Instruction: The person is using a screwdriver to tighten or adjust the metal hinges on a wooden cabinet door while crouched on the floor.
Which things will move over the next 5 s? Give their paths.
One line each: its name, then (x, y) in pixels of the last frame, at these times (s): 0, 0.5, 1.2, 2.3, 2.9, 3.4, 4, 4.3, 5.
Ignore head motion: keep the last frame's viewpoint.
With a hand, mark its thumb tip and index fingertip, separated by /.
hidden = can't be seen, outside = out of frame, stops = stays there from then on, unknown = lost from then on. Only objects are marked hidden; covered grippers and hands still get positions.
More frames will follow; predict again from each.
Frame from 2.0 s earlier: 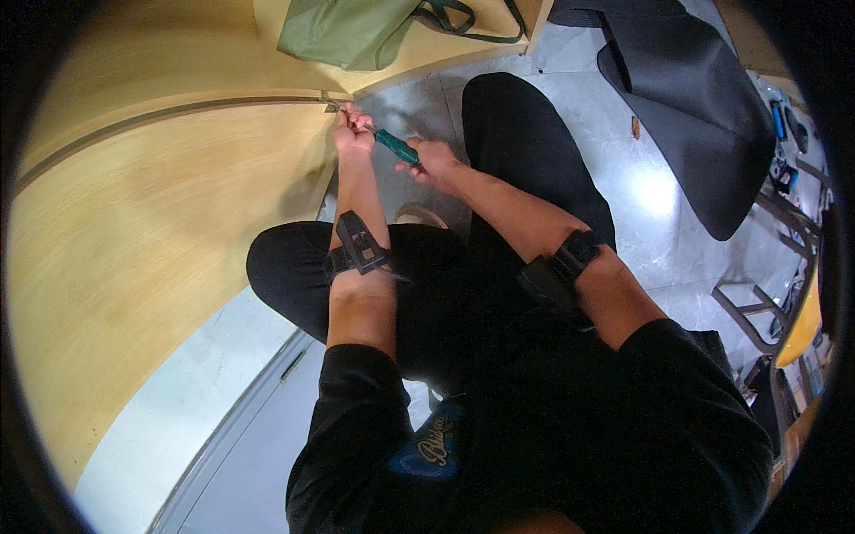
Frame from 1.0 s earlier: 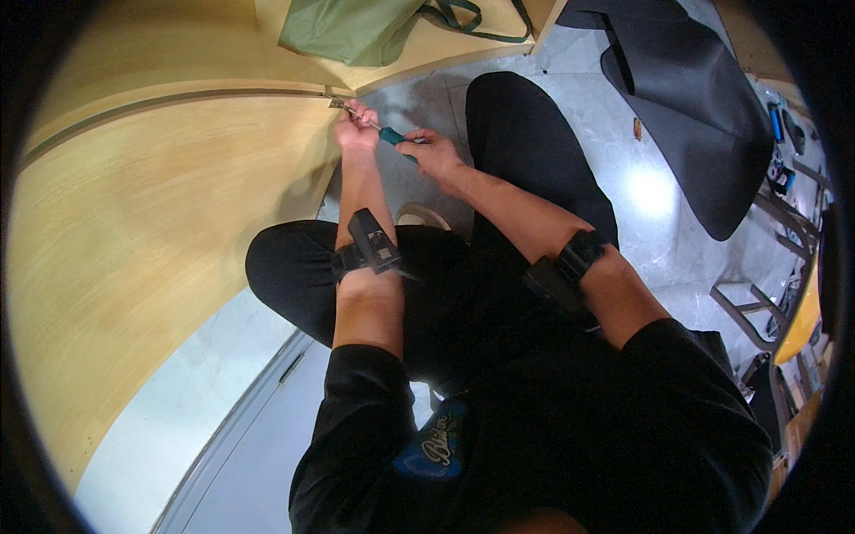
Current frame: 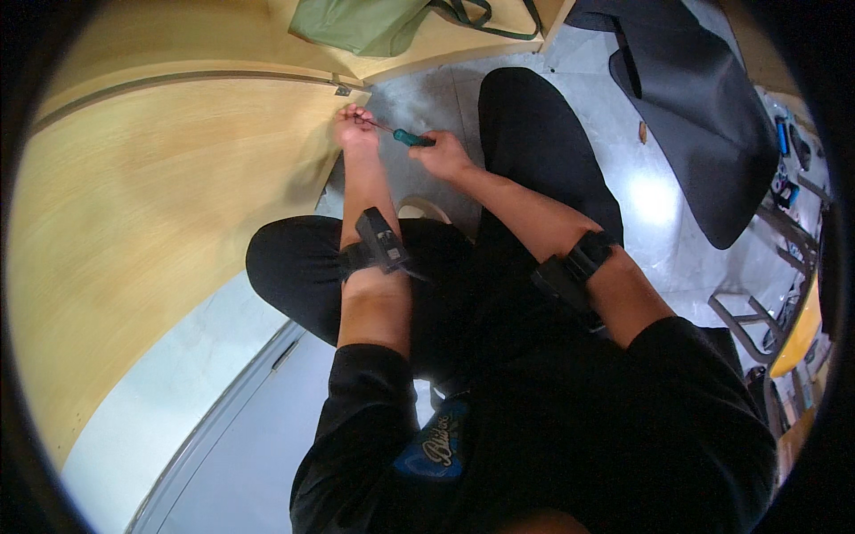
green-handled screwdriver: (398, 135) (387, 123) stops
left hand: (344, 108)/(350, 106) (342, 103)/(352, 95) (343, 94)/(352, 88) (345, 93)/(364, 90) (346, 91)/(372, 88) (348, 92)/(374, 89) stops
right hand: (412, 153)/(420, 149) (402, 145)/(406, 143) (394, 139)/(400, 141) (395, 132)/(394, 125) (403, 125)/(399, 137) (403, 128)/(402, 141) (405, 127)/(402, 141) (407, 129)/(399, 136) (392, 136)/(399, 134)

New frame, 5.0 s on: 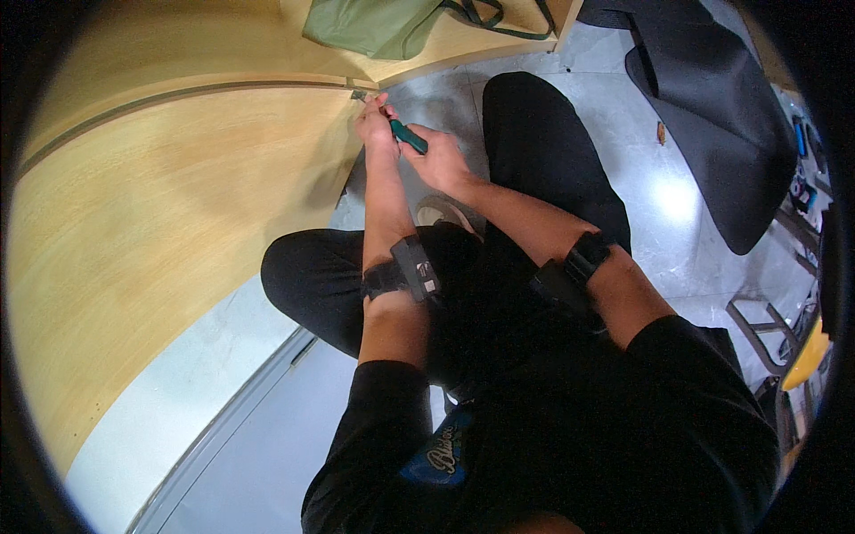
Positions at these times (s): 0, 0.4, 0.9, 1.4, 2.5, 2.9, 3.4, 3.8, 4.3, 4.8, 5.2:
left hand: (363, 99)/(389, 96) (361, 98)/(388, 95) (360, 100)/(381, 98) (360, 99)/(378, 95) (363, 97)/(379, 93) (363, 97)/(381, 93) (357, 101)/(377, 95) (357, 100)/(373, 93) stops
right hand: (403, 142)/(410, 139) (407, 129)/(408, 132) (413, 131)/(404, 134) (409, 136)/(410, 126) (411, 132)/(413, 118) (412, 133)/(411, 123) (408, 144)/(415, 137) (409, 146)/(415, 135) (410, 143)/(404, 121) (414, 134)/(417, 119) (408, 131)/(421, 120)

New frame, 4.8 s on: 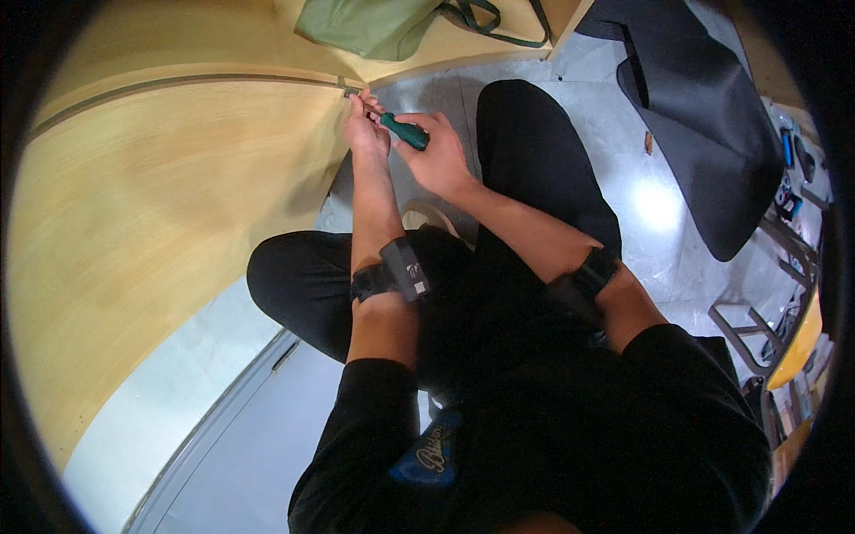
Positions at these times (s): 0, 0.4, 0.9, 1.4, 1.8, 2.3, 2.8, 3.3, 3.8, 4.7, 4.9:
green-handled screwdriver: (393, 123) (392, 122) (395, 118) (398, 116) (403, 102) (392, 66) (345, 64) (331, 80) (339, 73) (336, 83) (338, 82)
left hand: (351, 95)/(370, 87) (350, 96)/(368, 86) (347, 96)/(362, 86) (345, 99)/(356, 85) (345, 95)/(352, 85) (353, 89)/(356, 86) (351, 102)/(356, 87) (346, 94)/(353, 80) (342, 103)/(354, 81) (341, 111)/(362, 105) (346, 107)/(369, 102)
right hand: (408, 136)/(413, 121) (403, 133)/(416, 121) (410, 140)/(408, 118) (414, 128)/(415, 120) (420, 116)/(416, 110) (404, 95)/(408, 84) (349, 87)/(361, 81) (344, 102)/(348, 83) (347, 97)/(352, 84) (344, 108)/(354, 97) (349, 106)/(358, 94)

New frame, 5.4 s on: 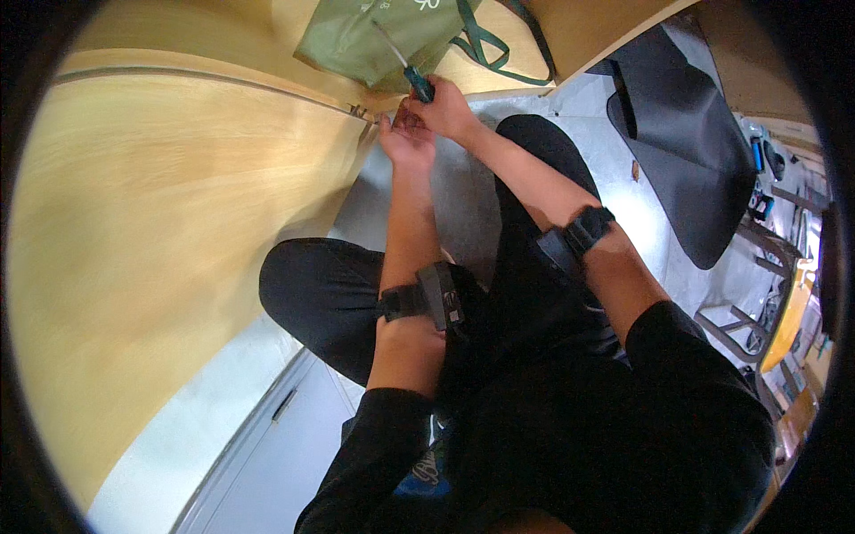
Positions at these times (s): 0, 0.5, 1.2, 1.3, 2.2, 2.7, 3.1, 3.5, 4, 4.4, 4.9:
green-handled screwdriver: (410, 72) (452, 82) (481, 142) (475, 143) hidden hidden hidden hidden hidden hidden hidden
left hand: (385, 111)/(408, 94) (408, 68)/(412, 49) (427, 76)/(460, 86) (370, 66)/(412, 67) unknown
right hand: (409, 98)/(421, 93) (474, 98)/(461, 95) (495, 155)/(479, 156) (500, 160)/(475, 156) unknown

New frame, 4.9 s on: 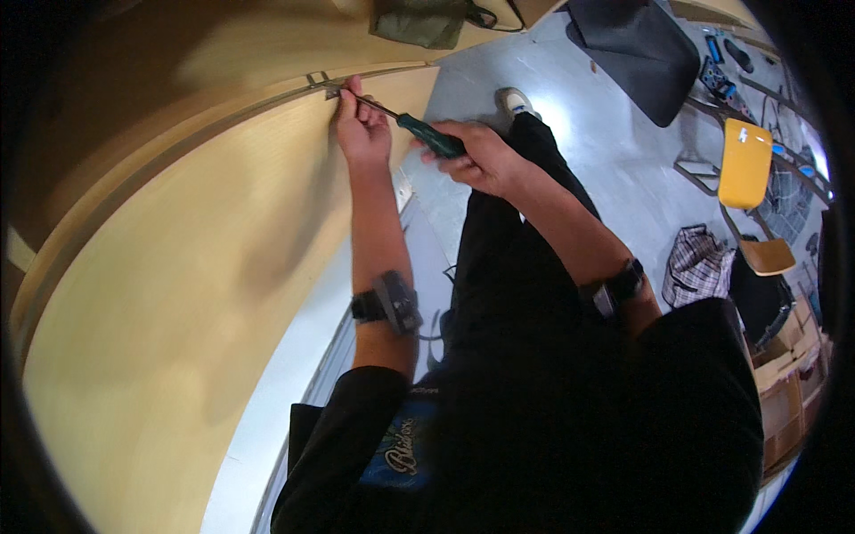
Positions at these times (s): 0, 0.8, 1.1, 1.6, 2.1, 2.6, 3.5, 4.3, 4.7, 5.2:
green-handled screwdriver: (406, 121) (404, 122) (414, 110) (408, 113) (408, 113) (409, 115) (407, 113) (440, 124) (426, 115) (398, 110)
right hand: (442, 132)/(427, 138) (427, 129)/(420, 134) (430, 119)/(428, 114) (437, 116)/(435, 117) (444, 105)/(437, 120) (440, 113)/(430, 123) (427, 127)/(420, 121) (469, 142)/(464, 121) (454, 137)/(447, 118) (420, 121)/(414, 112)

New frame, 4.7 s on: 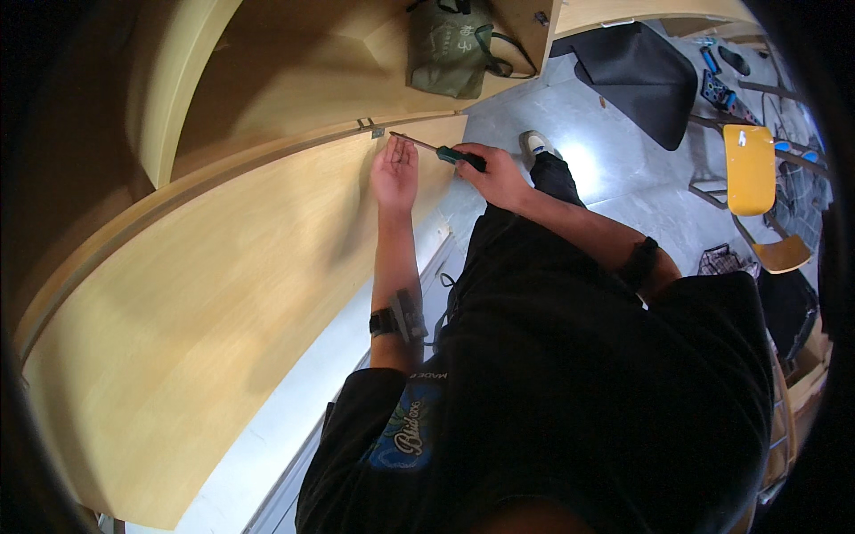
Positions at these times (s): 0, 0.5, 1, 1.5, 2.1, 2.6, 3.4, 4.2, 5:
green-handled screwdriver: (442, 152) (424, 150) (424, 153) (419, 152) (424, 149) (424, 137) (438, 141) (428, 145) (427, 141)
right hand: (462, 167)/(458, 154) (440, 158)/(437, 152) (443, 156)/(434, 156) (437, 164)/(437, 154) (444, 165)/(444, 145) (445, 141)/(443, 130) (456, 152)/(458, 149) (448, 150)/(447, 153) (459, 140)/(450, 147)

